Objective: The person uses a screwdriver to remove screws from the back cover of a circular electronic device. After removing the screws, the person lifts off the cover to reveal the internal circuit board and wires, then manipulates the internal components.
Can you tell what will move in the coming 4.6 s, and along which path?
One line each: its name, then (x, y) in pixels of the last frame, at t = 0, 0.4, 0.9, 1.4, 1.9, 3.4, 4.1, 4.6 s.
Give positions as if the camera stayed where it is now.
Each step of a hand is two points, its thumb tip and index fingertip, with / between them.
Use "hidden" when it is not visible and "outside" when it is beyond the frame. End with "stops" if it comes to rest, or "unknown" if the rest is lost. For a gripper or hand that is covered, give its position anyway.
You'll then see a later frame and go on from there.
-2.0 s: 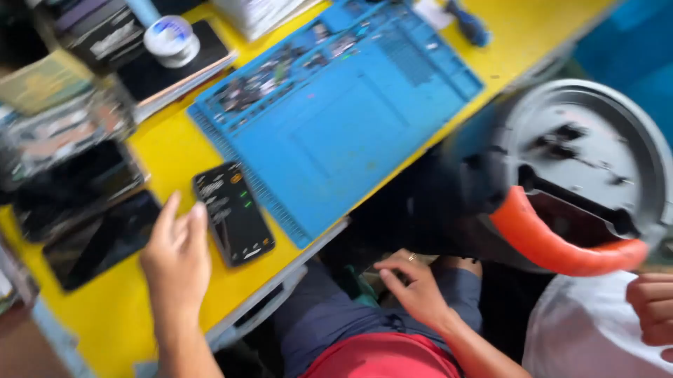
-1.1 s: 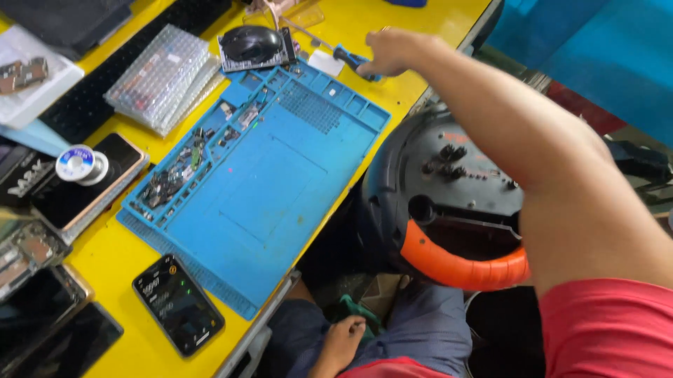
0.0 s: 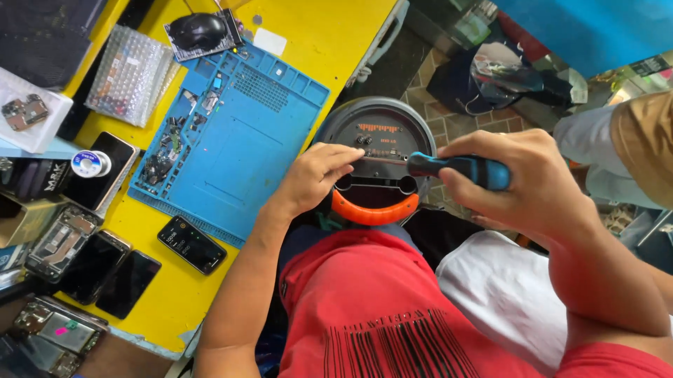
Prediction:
blue and black screwdriver: (433, 166) (397, 169) (390, 176) (386, 180) (383, 180) (374, 163) (356, 170) (362, 163)
left hand: (351, 169)/(363, 152) (347, 171)/(360, 161) (347, 171)/(359, 163) (348, 171)/(359, 164) (347, 171)/(358, 164) (355, 172)/(364, 157) (344, 169)/(350, 178) (343, 163)/(358, 164)
right hand: (442, 176)/(443, 162) (382, 173)/(395, 157) (372, 180)/(388, 164) (370, 182)/(388, 170) (369, 183)/(390, 171) (434, 184)/(383, 185) (396, 183)/(361, 179) (401, 181)/(358, 173)

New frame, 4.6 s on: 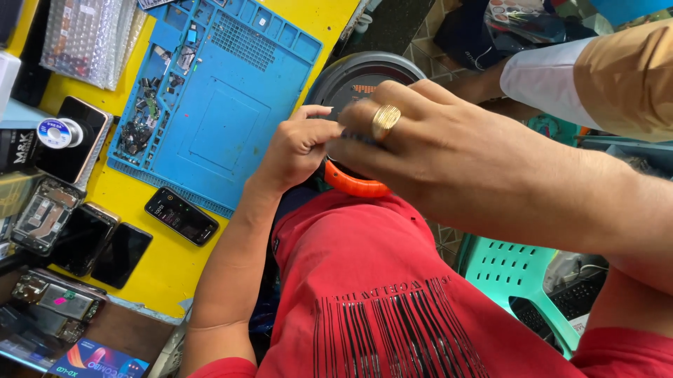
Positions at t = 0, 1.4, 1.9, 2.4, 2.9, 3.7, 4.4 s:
blue and black screwdriver: (351, 135) (350, 118) hidden hidden hidden hidden hidden
left hand: (332, 133)/(348, 134) (351, 137)/(352, 135) (342, 136)/(341, 129) (343, 134)/(329, 148) (334, 137)/(335, 138) (339, 139)/(342, 130) (338, 146)/(338, 132)
right hand: (393, 162)/(341, 154) (350, 168)/(380, 137) (372, 160)/(351, 143) (351, 193)/(344, 125) (373, 162)/(342, 130) (364, 177)/(344, 137) (362, 173)/(341, 128)

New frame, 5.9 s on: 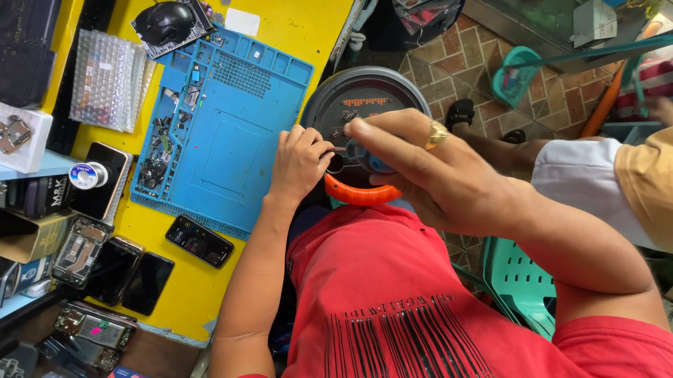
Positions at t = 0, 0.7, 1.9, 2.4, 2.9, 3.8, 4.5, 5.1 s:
blue and black screwdriver: (366, 154) (438, 145) (425, 156) (412, 165) (404, 163) (404, 161) (410, 154) (404, 157)
left hand: (331, 152)/(331, 146) (344, 160)/(344, 159) (359, 157)/(363, 154) (366, 158)/(373, 151) (364, 157)/(372, 151) (365, 156)/(373, 149) (357, 158)/(359, 153) (366, 155)/(367, 148)
right hand: (386, 170)/(360, 129) (460, 170)/(471, 123) (459, 172)/(463, 130) (452, 191)/(431, 169) (446, 181)/(424, 160) (433, 183)/(421, 153) (461, 188)/(423, 168) (456, 172)/(440, 176)

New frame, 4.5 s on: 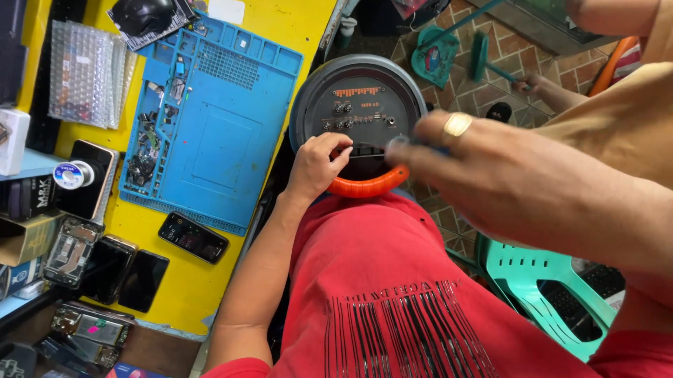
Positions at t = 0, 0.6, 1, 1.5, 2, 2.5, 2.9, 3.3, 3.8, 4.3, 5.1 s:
blue and black screwdriver: (402, 148) (396, 149) (395, 151) (402, 142) (395, 155) (401, 148) (410, 147) (406, 154) (407, 142) (424, 157) (410, 158)
left hand: (349, 150)/(351, 144) (359, 147)/(359, 139) (360, 145)/(360, 142) (357, 145)/(359, 140) (360, 146)/(364, 139) (360, 147)/(366, 139) (360, 146)/(367, 139) (362, 149)/(365, 143) stops
right hand: (454, 182)/(415, 163) (449, 167)/(433, 171) (440, 174)/(408, 164) (401, 150)/(427, 91) (430, 195)/(389, 169) (405, 205)/(411, 153) (421, 187)/(417, 155) (429, 182)/(425, 131) (391, 166)/(408, 111) (404, 185)/(436, 124) (464, 190)/(419, 159)

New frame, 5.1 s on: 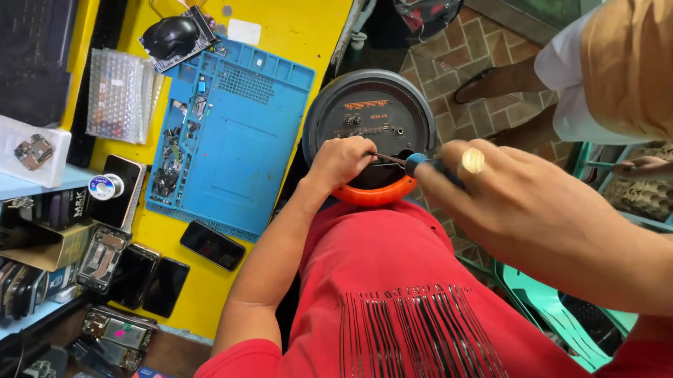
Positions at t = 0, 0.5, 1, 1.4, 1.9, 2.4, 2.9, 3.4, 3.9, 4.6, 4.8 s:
blue and black screwdriver: (419, 166) (453, 162) (499, 157) (498, 148) (477, 147) (472, 147) (458, 150) (464, 141) (467, 140) (467, 140) (467, 146)
left hand: (372, 156)/(372, 153) (264, 146)/(267, 155) (198, 202)/(199, 192) (300, 145)/(301, 139) (403, 145)/(425, 141) (404, 143)/(425, 140) (435, 155)/(451, 148) (444, 150)/(460, 146) (440, 154)/(439, 154) (445, 160)/(446, 142) (442, 149)/(443, 147)

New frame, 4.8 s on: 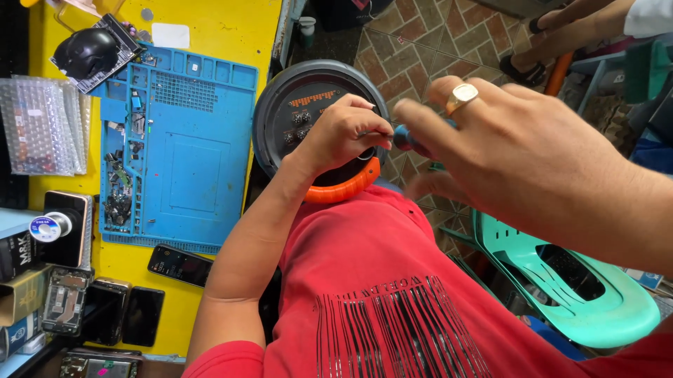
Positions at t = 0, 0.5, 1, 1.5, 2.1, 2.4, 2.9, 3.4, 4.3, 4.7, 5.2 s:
blue and black screwdriver: (408, 139) (410, 134) (442, 123) (386, 72) (306, 73) (302, 79) (316, 80) (309, 73) (279, 77) (286, 80) (295, 62)
left hand: (391, 140)/(390, 138) (366, 138)/(366, 132) (370, 137)/(361, 133) (367, 124)/(369, 132) (306, 155)/(311, 158) (262, 109)/(275, 104) (285, 104)/(296, 96) (285, 104)/(296, 94) (292, 103)/(298, 93) (301, 97)/(293, 91) (286, 94)/(298, 85)
right hand: (411, 190)/(423, 129) (412, 154)/(449, 136) (482, 155)/(454, 116) (410, 76)/(401, 51) (325, 78)/(311, 58) (322, 86)/(311, 64) (305, 81)/(302, 67) (279, 79)/(311, 49) (306, 86)/(260, 102) (301, 125)/(261, 66) (235, 93)/(294, 33)

